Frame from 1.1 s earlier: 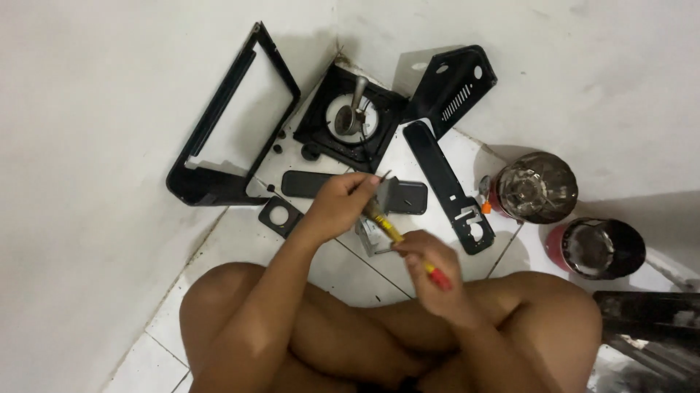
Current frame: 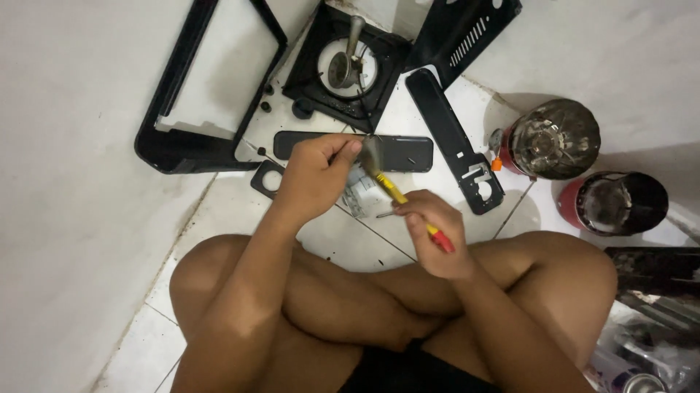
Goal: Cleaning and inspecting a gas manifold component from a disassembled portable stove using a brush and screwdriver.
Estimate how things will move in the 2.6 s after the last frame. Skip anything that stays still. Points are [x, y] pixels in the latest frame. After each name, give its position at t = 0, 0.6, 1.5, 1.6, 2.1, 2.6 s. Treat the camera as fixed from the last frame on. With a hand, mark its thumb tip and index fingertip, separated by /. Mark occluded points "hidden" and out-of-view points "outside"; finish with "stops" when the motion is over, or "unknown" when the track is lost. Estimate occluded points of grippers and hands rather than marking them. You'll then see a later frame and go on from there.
yellow brush with red tip: [401, 200] [398, 204] [395, 210] [393, 207] [403, 214] [400, 211]
right hand: [416, 208]/[398, 213] [403, 214]/[388, 213] [393, 209]/[389, 218] [396, 211]/[387, 219] [409, 229]/[392, 225] [403, 218]/[391, 219]

